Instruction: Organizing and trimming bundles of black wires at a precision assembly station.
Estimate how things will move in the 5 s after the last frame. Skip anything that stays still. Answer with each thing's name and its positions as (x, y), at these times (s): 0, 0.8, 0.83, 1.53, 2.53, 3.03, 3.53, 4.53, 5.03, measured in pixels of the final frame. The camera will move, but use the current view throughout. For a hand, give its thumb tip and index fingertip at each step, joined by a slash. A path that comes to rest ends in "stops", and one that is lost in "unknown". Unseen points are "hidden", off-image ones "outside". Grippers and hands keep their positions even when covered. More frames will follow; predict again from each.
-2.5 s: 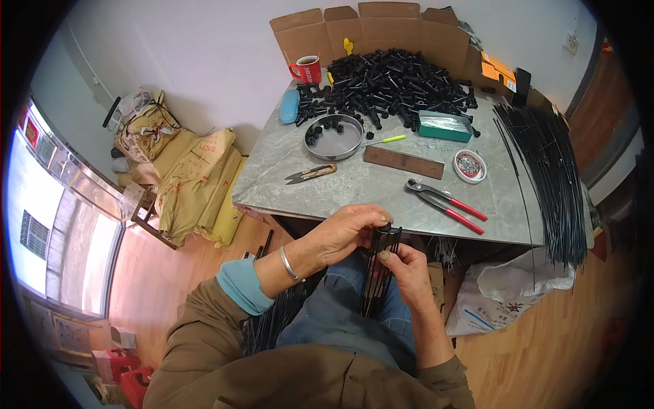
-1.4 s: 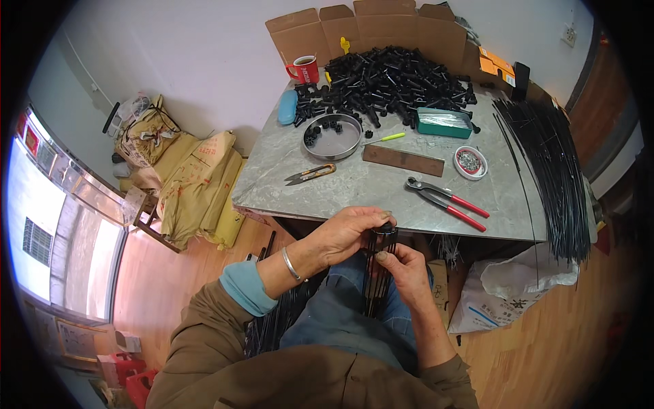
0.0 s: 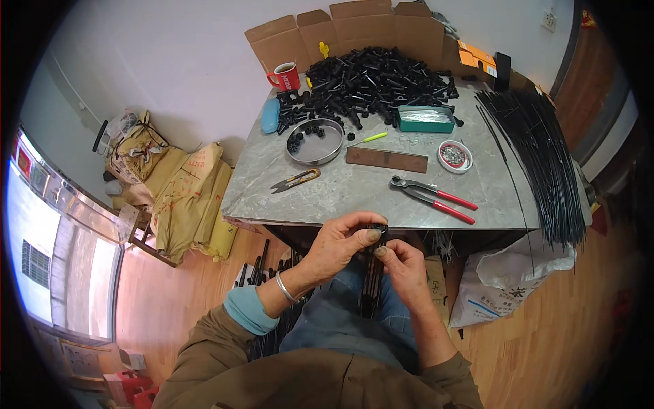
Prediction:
black rib bundle with plastic hub: (372, 274) (376, 273) (375, 274) (373, 281) (369, 266) (347, 298) hidden hidden hidden
red-handled cutting pliers: (430, 196) (430, 196) (430, 196) (430, 196) (430, 196) (439, 183) (408, 260) (408, 250) (417, 245)
left hand: (379, 233)/(385, 223) (392, 232)/(384, 221) (392, 232)/(384, 220) (390, 249)/(386, 244) (355, 222)/(373, 249) (347, 224)/(372, 247) (356, 228)/(377, 242) (357, 219)/(367, 242) (361, 215)/(379, 231)
right hand: (378, 248)/(377, 256) (378, 245)/(384, 255) (377, 245)/(383, 256) (380, 254)/(379, 264) (395, 220)/(393, 224) (439, 197)/(448, 199) (433, 268)/(432, 260) (424, 264)/(425, 248) (435, 259)/(427, 248)

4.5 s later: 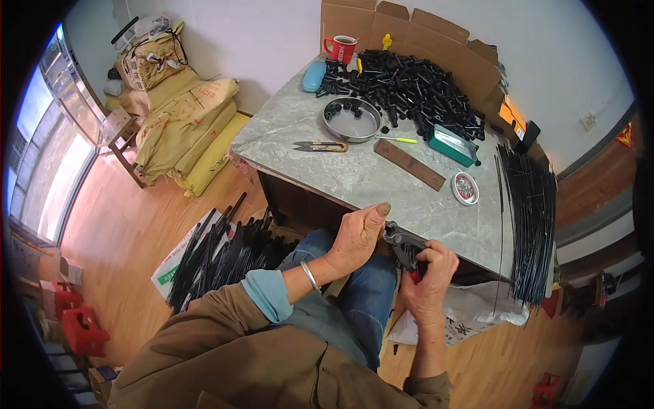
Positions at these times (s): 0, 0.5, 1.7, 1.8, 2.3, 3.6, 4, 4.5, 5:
red-handled cutting pliers: (408, 253) (416, 251) (391, 282) (392, 284) (395, 292) (398, 281) (394, 287) (391, 293) (410, 252)
left hand: (386, 207)/(377, 232) (387, 204)/(389, 226) (374, 206)/(379, 236) (376, 209)/(380, 237) (373, 217)/(378, 245) (382, 225)/(382, 249) (384, 219)/(382, 253) (390, 229)/(383, 263) (373, 213)/(380, 246)
right hand: (416, 270)/(426, 256) (425, 269)/(425, 257) (396, 299)/(397, 294) (389, 310)/(387, 307) (391, 323)/(387, 316) (396, 294)/(397, 278) (395, 299)/(390, 291) (387, 302)/(378, 314) (418, 260)/(421, 251)

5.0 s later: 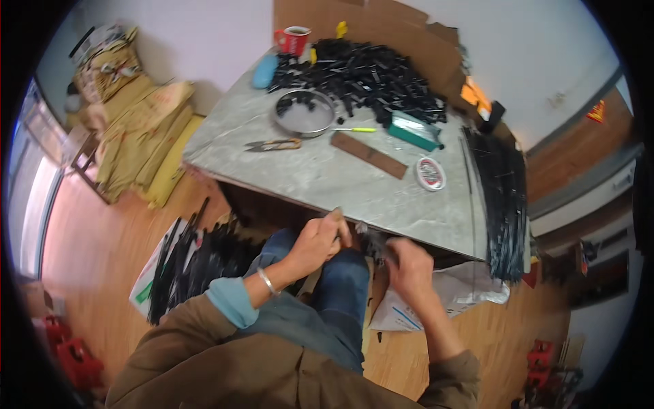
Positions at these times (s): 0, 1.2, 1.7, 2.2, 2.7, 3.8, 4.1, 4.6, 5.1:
black rib bundle with plastic hub: hidden (339, 271) (364, 324) (354, 329) (348, 316) (320, 287) (312, 285) (301, 285) hidden
red-handled cutting pliers: (380, 248) (458, 177) (435, 276) (420, 270) (395, 265) (360, 249) (346, 244) (355, 260) (346, 305)
left hand: (337, 213)/(348, 245) (337, 212)/(354, 238) (381, 309)/(386, 262) (374, 305)/(377, 258) (360, 286)/(367, 247) (323, 234)/(344, 231) (320, 237)/(339, 230) (318, 216)/(339, 245) (330, 226)/(341, 266)
right hand: (389, 255)/(391, 245) (426, 176)/(421, 192) (404, 258)/(389, 268) (391, 256)/(380, 260) (374, 252)/(372, 250) (336, 248)/(332, 247) (328, 250)/(330, 245) (338, 280)/(330, 273) (346, 317)/(333, 309)

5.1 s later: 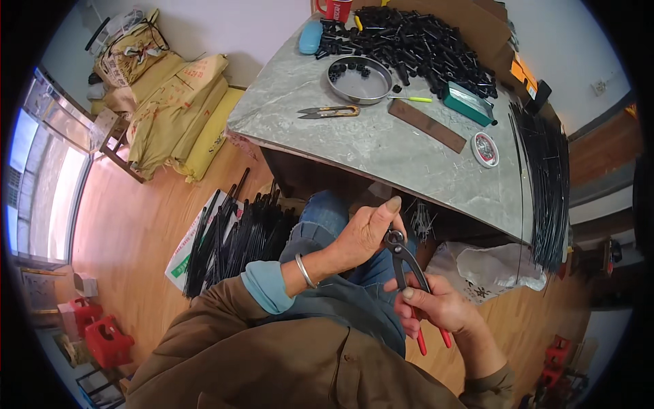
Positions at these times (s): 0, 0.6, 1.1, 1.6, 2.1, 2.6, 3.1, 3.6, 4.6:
red-handled cutting pliers: (413, 283) (423, 279) (420, 207) (462, 185) (495, 197) stops
bundle of long black wire ribs: hidden hidden hidden hidden (542, 180) (547, 166) (552, 136) (515, 43) (477, 70)
left hand: (393, 198)/(400, 241) (395, 200)/(397, 238) (349, 136)/(368, 130) (208, 160)/(202, 155) (261, 217)/(253, 206) (296, 209)/(295, 203) (466, 170)/(468, 177) (546, 2)/(547, 46) (478, 28)/(492, 54)
right hand: (404, 294)/(389, 286) (412, 287)/(407, 287) (414, 226)/(423, 218) (477, 183)/(487, 177) (539, 186)/(544, 190) (551, 175)/(551, 181) (553, 134)/(549, 143) (480, 113)/(471, 113) (467, 156)/(459, 153)

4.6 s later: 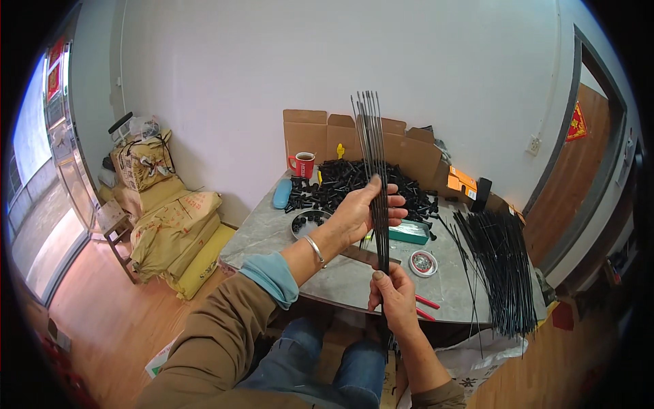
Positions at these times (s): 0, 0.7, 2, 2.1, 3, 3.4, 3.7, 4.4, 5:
bundle of long black wire ribs: (379, 210) (395, 234) (355, 273) (352, 273) (374, 271) (363, 279) (361, 266) (361, 258) (363, 259)
left hand: (377, 177)/(395, 191) (397, 206)/(399, 228) (361, 289)/(376, 289) (357, 293)/(373, 294) (366, 302)/(357, 255) (350, 312)/(363, 262) (375, 270)/(384, 257) (374, 261)/(378, 262) (376, 262)/(381, 261)
right hand: (377, 271)/(375, 271) (396, 269)/(392, 274) (358, 275)/(350, 262) (357, 275)/(351, 264) (366, 273)/(357, 273) (359, 283)/(349, 283) (353, 288)/(350, 264) (406, 250)/(409, 249) (406, 225)/(408, 225)

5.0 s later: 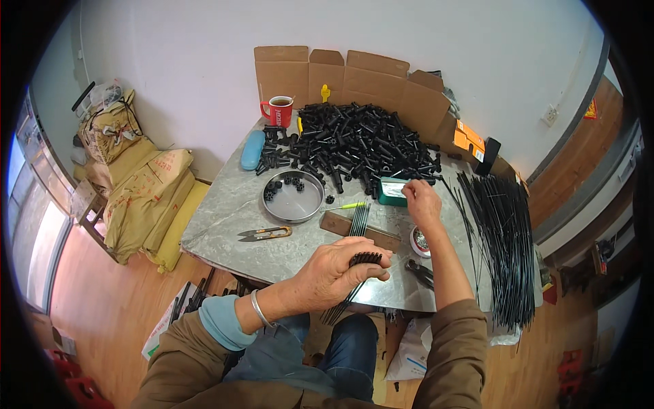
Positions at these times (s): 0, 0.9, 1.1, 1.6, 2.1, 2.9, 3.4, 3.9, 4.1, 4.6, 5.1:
bundle of long black wire ribs: (359, 262) (362, 262) (363, 260) (363, 260) (363, 259) (367, 271) (366, 268) (366, 268) (365, 267) (369, 270) (375, 273)
thin silver tie wire: hidden hidden (400, 195) (395, 249) (391, 252) (401, 255) hidden hidden hidden hidden hidden
left hand: (377, 269)/(383, 263) (381, 271)/(387, 262) (382, 267)/(390, 260) (384, 258)/(389, 257) (382, 259)/(387, 257) (388, 278)/(394, 264) (382, 284)/(392, 255) (383, 284)/(383, 271) (383, 283)/(383, 275) (385, 294)/(390, 279) (377, 299)/(388, 274)
right hand: (406, 189)/(409, 188) (402, 203)/(403, 199) (407, 191)/(409, 188) (404, 254)/(409, 250) (400, 256)/(405, 254) (406, 260)/(408, 254) (381, 264)/(397, 251) (379, 263)/(399, 256) (381, 264)/(399, 259) (387, 264)/(401, 259) (397, 267)/(400, 255)

